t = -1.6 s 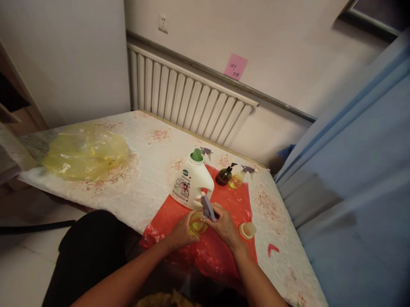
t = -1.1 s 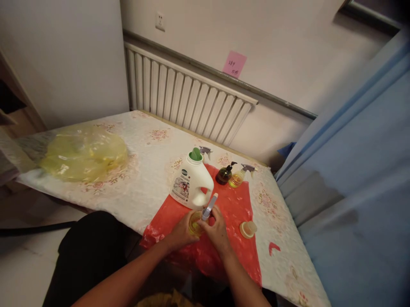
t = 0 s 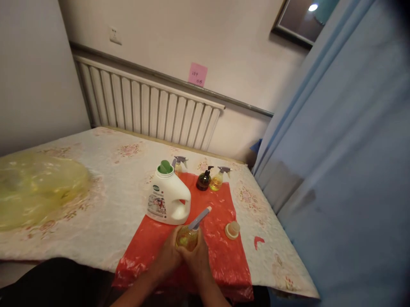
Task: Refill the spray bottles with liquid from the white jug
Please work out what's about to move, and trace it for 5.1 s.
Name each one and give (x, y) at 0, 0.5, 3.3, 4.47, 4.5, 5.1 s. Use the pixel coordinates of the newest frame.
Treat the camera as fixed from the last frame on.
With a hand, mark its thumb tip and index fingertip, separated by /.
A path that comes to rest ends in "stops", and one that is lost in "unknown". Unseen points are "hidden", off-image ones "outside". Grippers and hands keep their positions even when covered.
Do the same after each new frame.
spray bottle of yellow liquid with grey trigger: (188, 237) (194, 237) (190, 178) stops
left hand: (190, 244)/(187, 227) (190, 250)/(186, 226) (151, 238)/(152, 229) (136, 237)/(138, 233) (132, 237)/(134, 233) (121, 258)/(119, 265)
right hand: (183, 248)/(191, 228) (189, 241)/(199, 226) (192, 185)/(194, 185) (242, 257)/(240, 255) (246, 258)/(243, 256) (251, 276)/(248, 268)

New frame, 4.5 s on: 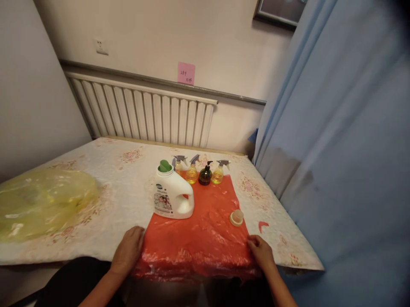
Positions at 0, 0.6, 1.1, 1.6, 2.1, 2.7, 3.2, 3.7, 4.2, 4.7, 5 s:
white jug with green spout: (172, 193) (172, 193) (172, 193) (172, 193) (167, 194) (188, 185) (203, 191) (179, 185) stops
clear pink spray bottle body: hidden hidden hidden hidden hidden (168, 184) (168, 184) (168, 184) (168, 185) (160, 199) (158, 206)
grey and mint spray head with tube: (174, 163) (174, 163) (174, 163) (174, 163) (174, 163) (174, 163) (174, 163) (174, 163) (173, 168) (170, 175) (164, 184)
left hand: (143, 234)/(145, 230) (136, 253)/(135, 259) (162, 245)/(166, 236) (152, 225)/(153, 228) (148, 207)/(153, 204) (146, 206)/(151, 204) (148, 206)/(152, 204) (148, 207)/(153, 205) (151, 208)/(155, 204) (160, 212)/(151, 193) (161, 218)/(157, 196)
right hand: (250, 241)/(248, 239) (257, 256)/(254, 250) (241, 248)/(240, 241) (238, 243)/(236, 239) (184, 198)/(186, 191) (207, 187)/(209, 180) (223, 194)/(227, 191) (209, 197)/(216, 193) (166, 177)/(172, 173) (161, 182)/(165, 184) (155, 190)/(159, 189)

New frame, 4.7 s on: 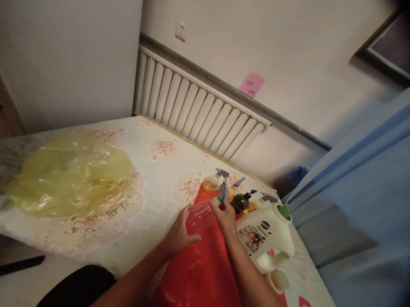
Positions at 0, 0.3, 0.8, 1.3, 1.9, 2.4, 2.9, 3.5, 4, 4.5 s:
clear pink spray bottle body: (201, 217) (202, 231) (205, 254) (206, 250) (208, 249) (208, 248) (208, 248) (210, 253) stops
grey and mint spray head with tube: (222, 194) (222, 207) (224, 212) (225, 215) (226, 218) (226, 218) (232, 213) (234, 187) (214, 202) (211, 206)
left hand: (198, 235)/(191, 205) (204, 250)/(202, 214) (201, 278)/(214, 223) (201, 276)/(220, 236) (201, 276)/(217, 238) unknown
right hand: (212, 200)/(212, 201) (210, 212)/(211, 210) (214, 223)/(214, 226) (220, 228)/(224, 220) (230, 232)/(228, 218) (228, 231)/(227, 218) (235, 225)/(234, 217) (236, 192)/(237, 193) (216, 198)/(213, 198) (217, 202)/(217, 200)

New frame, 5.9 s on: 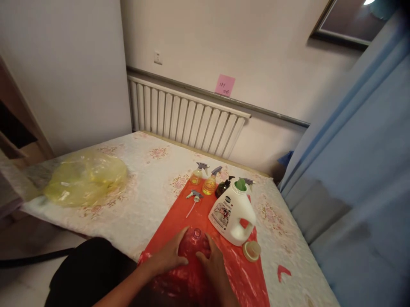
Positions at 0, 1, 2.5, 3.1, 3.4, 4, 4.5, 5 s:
white jug with green spout: (233, 213) (233, 213) (231, 213) (234, 214) (241, 241) (242, 265) (239, 263) (231, 252)
clear pink spray bottle body: (193, 244) (192, 236) (178, 231) (178, 237) (179, 242) (180, 243) (186, 235) (186, 233)
left hand: (185, 261)/(188, 226) (197, 239)/(196, 225) (182, 230)/(186, 221) (173, 256)/(178, 221) (176, 260)/(181, 228) (174, 260)/(182, 226) (180, 249)/(190, 221) (180, 245)/(190, 219)
right hand: (201, 253)/(205, 233) (227, 274)/(223, 258) (241, 218)/(242, 214) (245, 210)/(251, 214) (250, 230)/(257, 231) (248, 256)/(242, 232) (249, 258)/(243, 236) (244, 252)/(236, 231)

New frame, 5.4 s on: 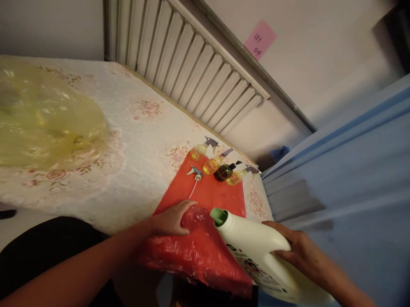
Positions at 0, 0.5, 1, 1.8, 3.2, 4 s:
white jug with green spout: (261, 253) (259, 251) (261, 248) (262, 245) stops
right hand: (274, 252)/(259, 227) (272, 249)/(256, 225) (274, 245)/(258, 222) (276, 241)/(258, 221) stops

